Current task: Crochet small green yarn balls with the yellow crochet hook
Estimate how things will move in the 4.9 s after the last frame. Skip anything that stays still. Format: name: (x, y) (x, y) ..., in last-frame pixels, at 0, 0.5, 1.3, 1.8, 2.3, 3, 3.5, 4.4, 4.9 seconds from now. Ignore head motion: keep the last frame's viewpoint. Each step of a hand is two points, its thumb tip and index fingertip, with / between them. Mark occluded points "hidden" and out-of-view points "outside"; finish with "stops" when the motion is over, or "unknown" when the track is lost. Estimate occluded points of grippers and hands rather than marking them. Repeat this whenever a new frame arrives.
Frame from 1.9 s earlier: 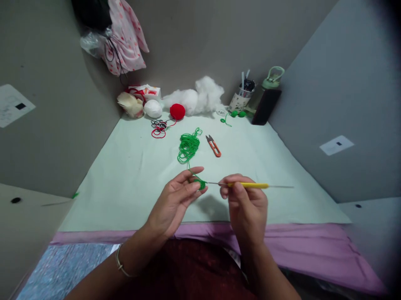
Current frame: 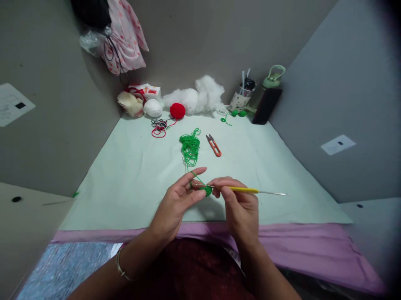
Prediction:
yellow crochet hook: (242, 190) (252, 199) (244, 188) (248, 185) (236, 215) (251, 192) (244, 183) (245, 186) (248, 183)
right hand: (222, 184)/(213, 184) (229, 191)/(218, 189) (225, 185)/(217, 188) (232, 184)/(221, 187) (216, 198)/(206, 191) (227, 187)/(219, 185) (229, 181)/(219, 184) (228, 184)/(218, 186) (233, 182)/(222, 187)

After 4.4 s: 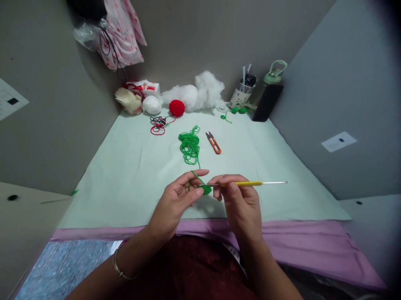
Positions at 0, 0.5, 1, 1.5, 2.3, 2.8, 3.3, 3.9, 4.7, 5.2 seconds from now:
yellow crochet hook: (246, 183) (249, 181) (253, 217) (254, 188) (242, 187) (246, 178) (245, 219) (247, 208) (242, 187) (238, 178)
small green crochet piece: (206, 189) (203, 191) (200, 186) (201, 188) (207, 190) (205, 189) (198, 185) (198, 183) (204, 189) (202, 196)
left hand: (206, 186)/(208, 172) (205, 188)/(207, 173) (202, 190)/(203, 174) (204, 184)/(202, 166) (209, 187)/(208, 171) (207, 186)/(206, 172) (201, 187)/(202, 173) (200, 184)/(196, 166) (208, 187)/(207, 172) (207, 195)/(213, 178)
right hand: (228, 182)/(218, 183) (233, 180)/(222, 185) (221, 201)/(209, 199) (231, 184)/(223, 185) (222, 183)/(214, 182) (233, 178)/(223, 183) (218, 199)/(206, 196) (215, 198)/(204, 193) (224, 183)/(216, 183) (232, 176)/(223, 182)

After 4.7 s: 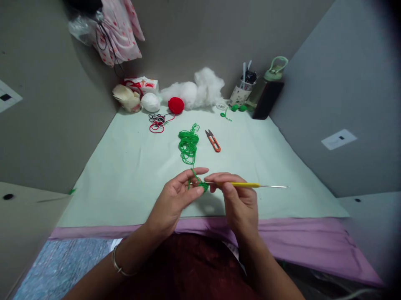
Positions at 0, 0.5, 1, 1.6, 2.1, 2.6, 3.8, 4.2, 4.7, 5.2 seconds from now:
yellow crochet hook: (242, 185) (239, 175) (240, 190) (237, 204) (241, 195) (248, 180) (250, 177) (258, 202) (260, 196) (233, 214)
left hand: (208, 185)/(207, 170) (207, 193)/(214, 175) (208, 183)/(205, 168) (208, 182)/(208, 167) (207, 182)/(203, 164) (206, 182)/(207, 166) (208, 187)/(209, 169) (206, 187)/(207, 170) (206, 182)/(206, 165) (206, 181)/(207, 166)
right hand: (224, 181)/(216, 181) (232, 174)/(223, 180) (217, 186)/(209, 183) (214, 189)/(209, 182) (216, 186)/(211, 182) (230, 177)/(221, 180) (234, 176)/(224, 182) (226, 194)/(215, 192) (227, 188)/(217, 186) (214, 190)/(205, 185)

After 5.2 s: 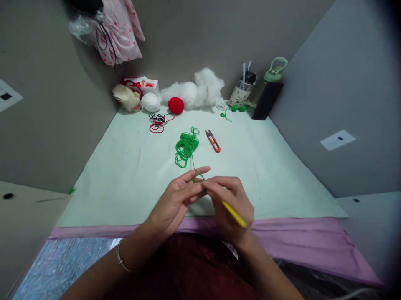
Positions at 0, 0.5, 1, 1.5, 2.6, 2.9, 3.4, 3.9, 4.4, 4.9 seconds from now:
yellow crochet hook: (233, 213) (245, 182) (252, 194) (226, 228) (238, 180) (217, 172) (216, 168) (216, 168) (223, 165) hidden
small green crochet piece: (200, 182) (206, 186) (198, 185) (201, 187) (205, 185) (189, 176) (190, 168) (190, 165) (192, 163) (269, 253)
left hand: (207, 181)/(207, 166) (208, 183)/(209, 168) (204, 185)/(204, 167) (207, 186)/(204, 165) (207, 180)/(204, 180) (192, 165)/(189, 171) (188, 157)/(187, 168) (189, 154)/(186, 165) (192, 152)/(191, 157) (270, 225)/(257, 226)
right hand: (214, 190)/(205, 185) (223, 179)/(215, 179) (224, 189)/(213, 189) (209, 197)/(199, 191) (216, 176)/(207, 179) (242, 121)/(242, 118) (266, 101)/(272, 101) (263, 100)/(268, 99) (226, 143)/(226, 113) unknown

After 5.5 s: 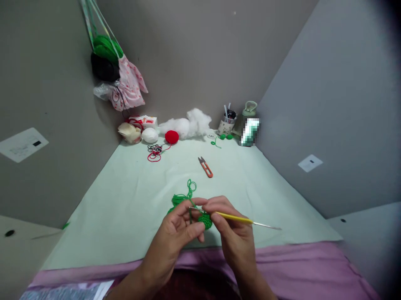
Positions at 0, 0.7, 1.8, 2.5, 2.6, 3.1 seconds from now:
yellow crochet hook: (235, 217) (233, 203) (235, 212) (232, 212) (233, 213) (229, 208)
small green crochet piece: (205, 221) (198, 217) (199, 216) (199, 215) (199, 215) (200, 221)
left hand: (206, 219)/(206, 202) (198, 213)/(199, 199) (200, 213)/(198, 192) (202, 214)/(201, 194) (201, 212)/(200, 191) (200, 217)/(204, 196)
right hand: (211, 212)/(205, 211) (221, 201)/(212, 207) (216, 207)/(208, 209) stops

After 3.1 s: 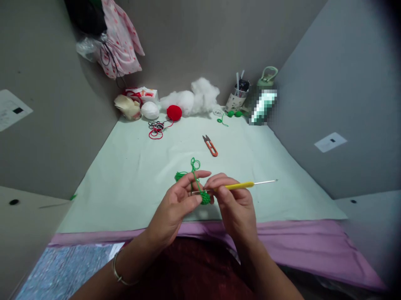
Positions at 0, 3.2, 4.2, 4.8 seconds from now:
yellow crochet hook: (238, 186) (213, 160) (234, 196) (314, 184)
small green crochet piece: (205, 197) (185, 167) (201, 196) (343, 255)
loose pile of green yarn: (184, 176) (184, 176) (184, 176) (159, 132)
left hand: (205, 193)/(209, 173) (188, 157)/(179, 164) (206, 191)/(202, 171) (167, 122)/(165, 125)
right hand: (220, 185)/(212, 188) (200, 160)/(192, 142) (207, 190)/(200, 186) (342, 219)/(307, 227)

